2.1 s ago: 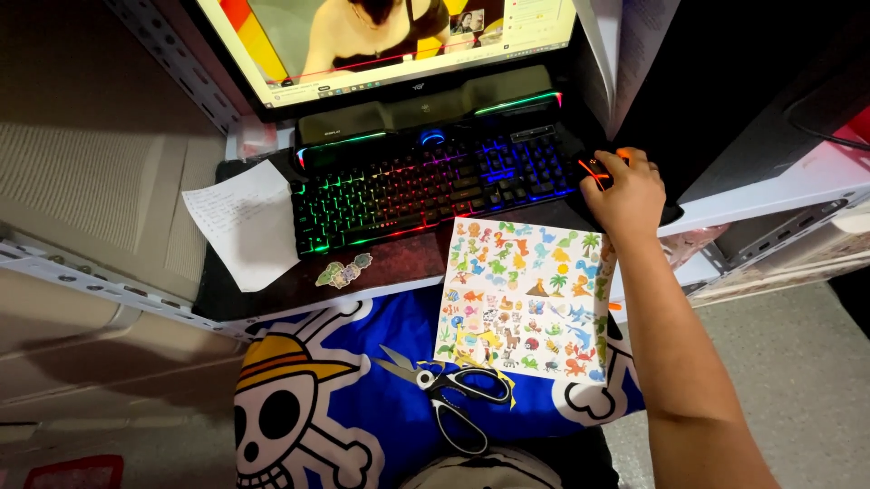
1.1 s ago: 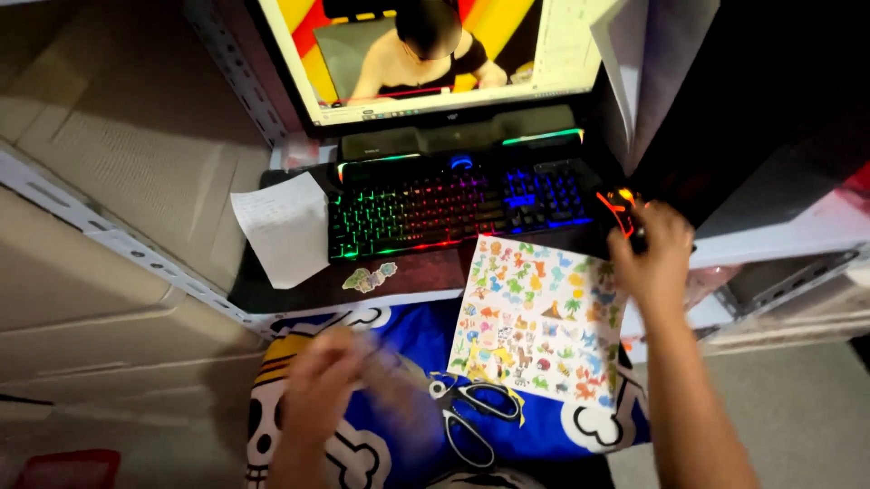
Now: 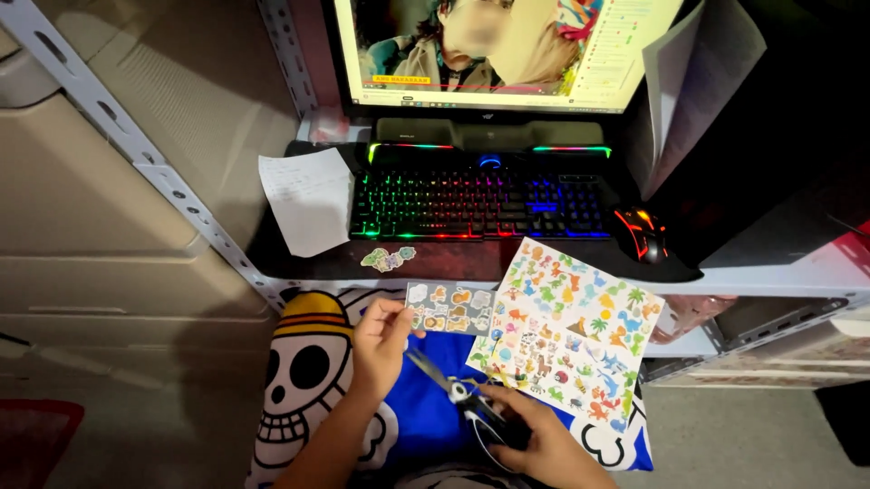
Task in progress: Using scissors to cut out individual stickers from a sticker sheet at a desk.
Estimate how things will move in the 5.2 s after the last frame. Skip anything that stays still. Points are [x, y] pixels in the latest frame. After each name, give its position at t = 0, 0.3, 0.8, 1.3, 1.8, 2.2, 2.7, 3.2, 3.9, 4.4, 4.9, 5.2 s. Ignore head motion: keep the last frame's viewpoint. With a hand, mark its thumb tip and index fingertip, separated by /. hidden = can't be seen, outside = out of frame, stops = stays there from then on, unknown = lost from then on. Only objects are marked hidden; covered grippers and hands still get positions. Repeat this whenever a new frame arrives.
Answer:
black and white scissors: [464, 395] [480, 423] [653, 399] [648, 375] [706, 409] [717, 447] [716, 352] [639, 327] [620, 324] [619, 336] [623, 340] [635, 342]
large white sticker sheet: [568, 333] [568, 333] [568, 333] [575, 345] [593, 384] [595, 424] [568, 359] [496, 317] [502, 305] [497, 315] [492, 312] [482, 307]
gray animal sticker sheet: [450, 307] [454, 302] [468, 371] [492, 390] [476, 393] [468, 413] [431, 427] [397, 389] [397, 389] [397, 389] [404, 386] [408, 399]
left hand: [409, 314]/[409, 311] [410, 311]/[411, 309] [422, 366]/[433, 366] [453, 379]/[450, 368] [429, 386]/[431, 382] [430, 412]/[435, 412] [390, 417]/[384, 423] outside/[492, 433] [498, 457]/[500, 450] [486, 441]/[509, 443] [400, 401]/[393, 343] [383, 399]/[392, 366]
right hand: [500, 455]/[481, 389] [509, 484]/[486, 419] [616, 414]/[643, 376] [627, 394]/[663, 364] [674, 443]/[709, 409] [696, 488]/[734, 447] [725, 368]/[709, 344] [595, 344]/[634, 317] [587, 336]/[619, 313] [585, 349]/[614, 322] [591, 346]/[615, 325] [600, 350]/[621, 325]

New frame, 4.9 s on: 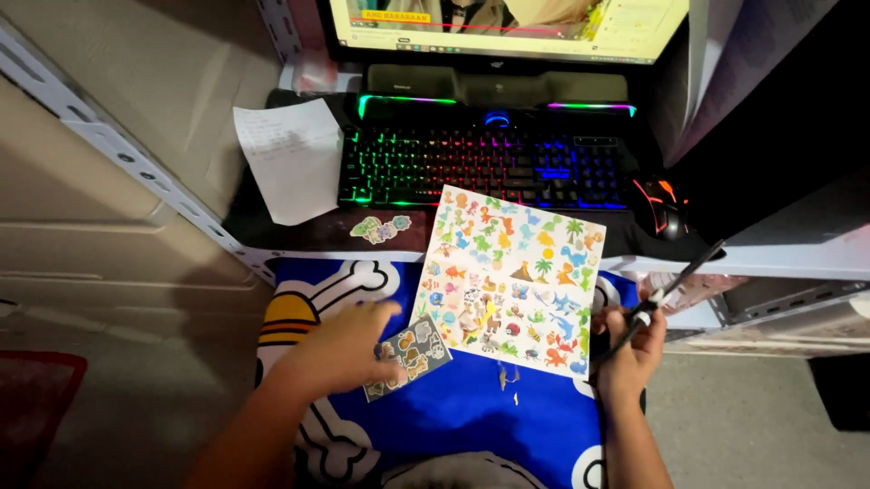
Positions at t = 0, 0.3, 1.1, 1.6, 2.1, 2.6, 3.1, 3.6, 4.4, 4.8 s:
black and white scissors: [644, 312] [657, 316] [527, 395] [504, 377] [507, 378] [510, 382] stops
gray animal sticker sheet: [409, 357] [413, 370] [476, 268] [493, 281] [501, 287] [501, 293] [501, 297] [500, 296] [500, 303] [501, 305]
left hand: [404, 370]/[397, 307] [386, 367]/[396, 332] [435, 318]/[476, 263] [458, 332]/[495, 268] [463, 338]/[500, 275] [463, 340]/[500, 279] [464, 342]/[503, 284] [465, 342]/[503, 282] [463, 346]/[505, 288] [462, 345]/[507, 288]
right hand: [611, 319]/[640, 297] [622, 324]/[647, 298] [531, 433]/[498, 393] [526, 421]/[476, 382] [527, 421]/[483, 386] [524, 426]/[486, 392] [524, 429]/[488, 394] [525, 427]/[487, 394] [524, 429]/[491, 398] [521, 433]/[490, 398]

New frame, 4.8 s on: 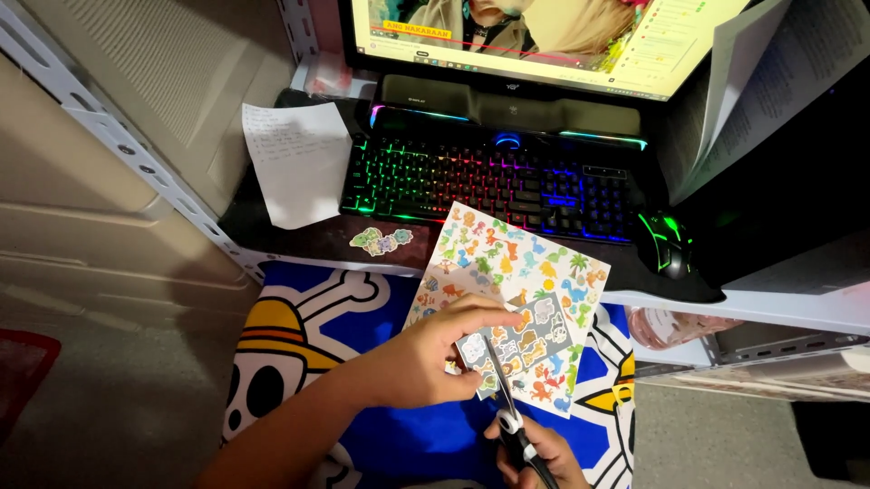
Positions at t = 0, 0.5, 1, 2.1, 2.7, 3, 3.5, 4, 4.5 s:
black and white scissors: [511, 422] [510, 421] [507, 419] [564, 455] [577, 438] [568, 426] [545, 418] [516, 429] [513, 418]
gray animal sticker sheet: [515, 344] [514, 341] [517, 349] [448, 402] stops
small gray sticker piece: hidden hidden hidden [391, 394] [391, 394] [386, 398] [454, 332] [493, 350] [509, 380]
left hand: [470, 380]/[521, 325] [473, 372]/[519, 323] [474, 377]/[523, 330] [424, 371]/[430, 361] [400, 325]/[394, 274] [393, 416]/[397, 361] [432, 337]/[440, 319] [483, 362]/[498, 338] [506, 379]/[504, 366]
right hand: [520, 473]/[487, 430] [518, 465]/[488, 426] [513, 467]/[485, 427] [560, 481]/[542, 470] [581, 481]/[548, 441] [569, 486]/[538, 429] [550, 470]/[516, 421] [540, 485]/[485, 428] [530, 484]/[478, 409]

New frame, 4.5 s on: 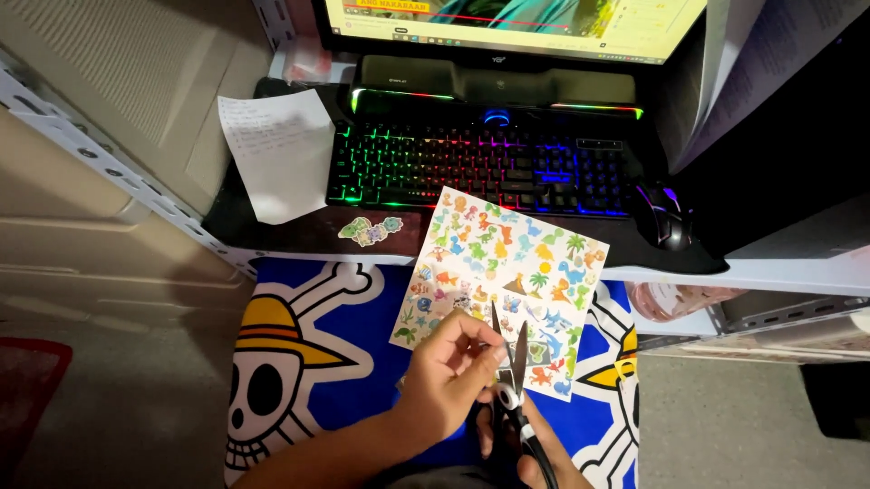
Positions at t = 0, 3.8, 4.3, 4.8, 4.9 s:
small gray sticker piece: [500, 361] [515, 372] stops
left hand: [500, 360]/[496, 346] [512, 380]/[501, 384] stops

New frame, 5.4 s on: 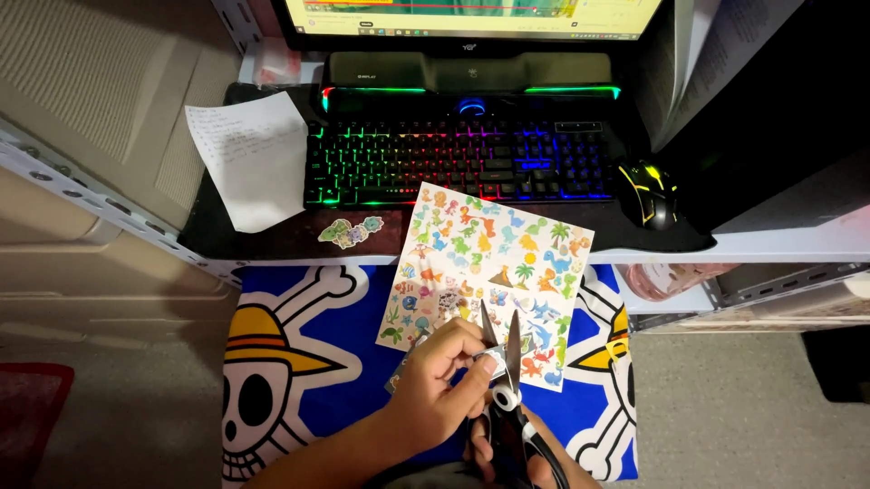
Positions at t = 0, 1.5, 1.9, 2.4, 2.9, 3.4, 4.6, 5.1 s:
left hand: [492, 368]/[485, 369] [486, 360]/[479, 361] [488, 360]/[483, 371] [490, 365]/[471, 381] [488, 361]/[473, 375] stops

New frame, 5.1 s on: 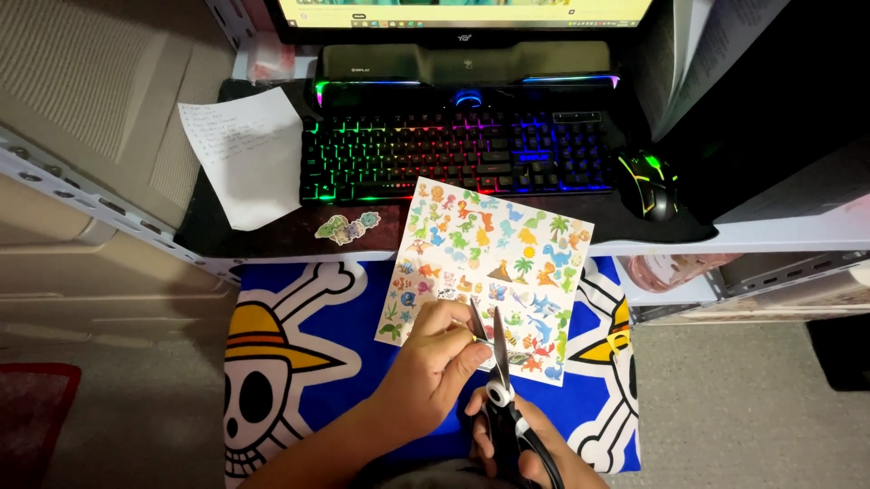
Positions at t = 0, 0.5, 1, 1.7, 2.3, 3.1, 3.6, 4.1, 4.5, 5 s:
left hand: [484, 352]/[473, 367] [485, 356]/[475, 377] [484, 359]/[476, 377] [471, 366]/[457, 373] [478, 372]/[463, 370] [480, 377]/[467, 374] [481, 370]/[469, 370] stops
right hand: [540, 458]/[466, 410] [545, 451]/[466, 410] [539, 448]/[473, 409] [530, 438]/[488, 422] [546, 463]/[467, 409] [539, 456]/[469, 414] [539, 460]/[467, 412] [543, 460]/[468, 414] stops

